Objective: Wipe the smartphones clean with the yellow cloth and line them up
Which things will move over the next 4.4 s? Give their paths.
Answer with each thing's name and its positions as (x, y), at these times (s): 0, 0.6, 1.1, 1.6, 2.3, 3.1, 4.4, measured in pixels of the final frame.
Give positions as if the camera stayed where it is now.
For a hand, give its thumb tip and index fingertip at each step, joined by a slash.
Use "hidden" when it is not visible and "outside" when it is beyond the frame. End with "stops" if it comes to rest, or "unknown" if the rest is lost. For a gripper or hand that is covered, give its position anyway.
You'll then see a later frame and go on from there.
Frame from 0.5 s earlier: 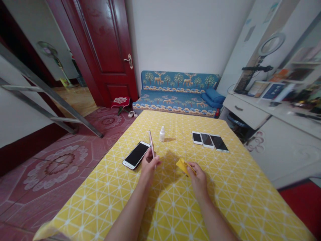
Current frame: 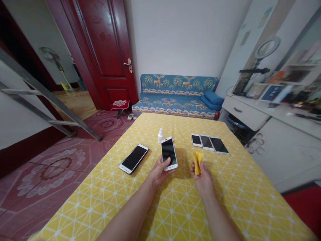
yellow cloth: (198, 161) (198, 163) (196, 163) (193, 157) (196, 157) (187, 159) (175, 167)
white smartphone with pink back: (169, 153) (173, 158) (173, 158) (178, 159) (184, 166) (183, 174) (164, 151)
left hand: (171, 159)/(170, 156) (167, 157)/(178, 158) (166, 155)/(179, 158) (172, 158)/(185, 163) (181, 170)/(187, 161) (182, 170)/(189, 164) (163, 154)/(172, 152)
right hand: (200, 162)/(197, 159) (199, 161)/(196, 160) (195, 163)/(195, 162) (193, 157)/(192, 158) (196, 157)/(196, 153) (188, 163)/(185, 155) (181, 171)/(173, 164)

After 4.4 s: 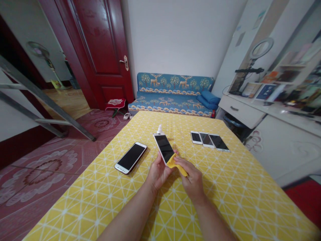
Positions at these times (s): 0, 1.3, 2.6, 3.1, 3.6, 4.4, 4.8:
yellow cloth: (177, 165) (185, 159) (202, 154) (199, 158) (182, 163) (179, 163) (177, 171)
white smartphone with pink back: (165, 149) (181, 163) (183, 173) (177, 162) (172, 154) (165, 152) (162, 151)
left hand: (163, 151)/(173, 149) (177, 161)/(186, 160) (176, 162)/(193, 176) (172, 160)/(174, 166) (169, 156)/(173, 160) (168, 156)/(169, 156) (165, 154)/(167, 155)
right hand: (183, 170)/(175, 162) (191, 168)/(185, 151) (203, 158)/(202, 151) (201, 159)/(200, 152) (187, 168)/(180, 156) (185, 170)/(179, 156) (182, 174)/(174, 165)

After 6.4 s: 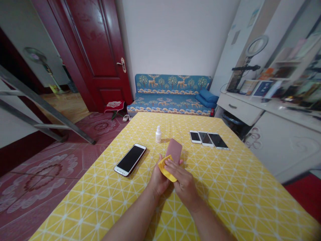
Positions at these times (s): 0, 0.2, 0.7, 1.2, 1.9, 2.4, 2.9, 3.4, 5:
yellow cloth: (167, 169) (170, 166) (186, 156) (189, 155) (167, 165) (163, 172) (181, 157) (195, 155) (173, 169)
white smartphone with pink back: (173, 155) (177, 153) (177, 167) (178, 169) (171, 152) (164, 153) (172, 162) (181, 177) (166, 160)
left hand: (164, 154)/(174, 159) (167, 156)/(177, 156) (173, 160)/(183, 159) (175, 162)/(185, 161) (162, 154)/(174, 155) (157, 152)/(169, 150) (166, 157)/(174, 154) (176, 167)/(187, 168) (165, 157)/(170, 157)
right hand: (177, 175)/(163, 165) (179, 171)/(168, 160) (193, 167)/(187, 150) (196, 167)/(190, 148) (175, 172)/(163, 163) (172, 179)/(159, 175) (189, 167)/(180, 153) (199, 160)/(196, 154) (180, 175)/(173, 165)

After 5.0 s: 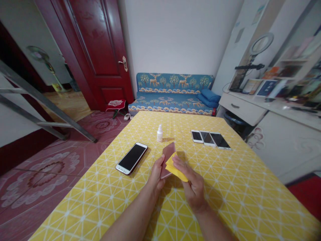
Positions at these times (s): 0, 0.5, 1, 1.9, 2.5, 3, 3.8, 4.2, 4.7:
yellow cloth: (175, 168) (174, 167) (181, 162) (176, 157) (164, 172) (163, 171) (183, 156) (172, 162) (176, 163)
white smartphone with pink back: (168, 159) (171, 153) (172, 162) (175, 179) (165, 157) (170, 160) (176, 174) (165, 161) (163, 156)
right hand: (182, 175)/(175, 164) (182, 177)/(172, 166) (187, 171)/(181, 158) (182, 168)/(177, 152) (173, 182)/(160, 178) (173, 180)/(160, 173) (190, 166)/(181, 152) (182, 171)/(170, 162) (186, 170)/(175, 159)

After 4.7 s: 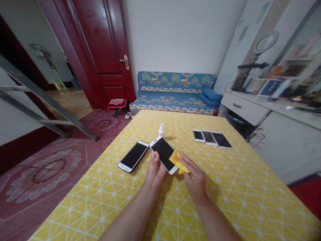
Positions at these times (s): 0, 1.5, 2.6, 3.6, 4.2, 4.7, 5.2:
yellow cloth: (178, 161) (177, 178) (177, 178) (173, 175) (185, 163) (195, 158) (197, 157)
white smartphone with pink back: (165, 155) (203, 154) (202, 147) stops
white smartphone in red case: (133, 156) (133, 156) (133, 156) (137, 152) (157, 157) (172, 164) (175, 160)
left hand: (161, 150)/(161, 143) (170, 153)/(172, 147) (172, 155)/(173, 150) (143, 154)/(134, 142) (163, 149)/(159, 147) (169, 155)/(175, 157) (169, 154)/(183, 159)
right hand: (188, 169)/(177, 158) (208, 159)/(209, 155) (204, 155)/(204, 152) (175, 178)/(170, 170) (185, 159)/(183, 163) (195, 156)/(195, 156) (197, 156)/(194, 158)

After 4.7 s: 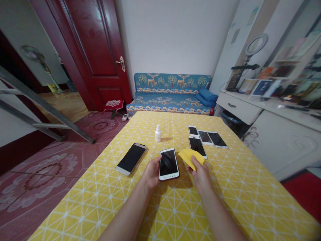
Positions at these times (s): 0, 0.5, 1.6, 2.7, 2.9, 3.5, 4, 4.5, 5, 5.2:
yellow cloth: (191, 158) (193, 156) (180, 160) (187, 158) (181, 162) (166, 173) (172, 166) (166, 167) (170, 159) (171, 160)
white smartphone in red case: (169, 164) (171, 160) (180, 173) (181, 179) (180, 178) (167, 161) (158, 148) (161, 147) (167, 152) (172, 156)
left hand: (165, 156)/(171, 157) (165, 155)/(179, 159) (178, 167)/(183, 157) (177, 167)/(188, 171) (175, 166)/(184, 167) unknown
right hand: (191, 156)/(191, 156) (193, 156)/(190, 158) (185, 167)/(179, 151) (189, 162)/(184, 154) (184, 168)/(176, 159) (172, 179)/(161, 169) (177, 172)/(168, 159) (169, 175)/(163, 160) (172, 169)/(170, 152) (173, 168)/(171, 152)

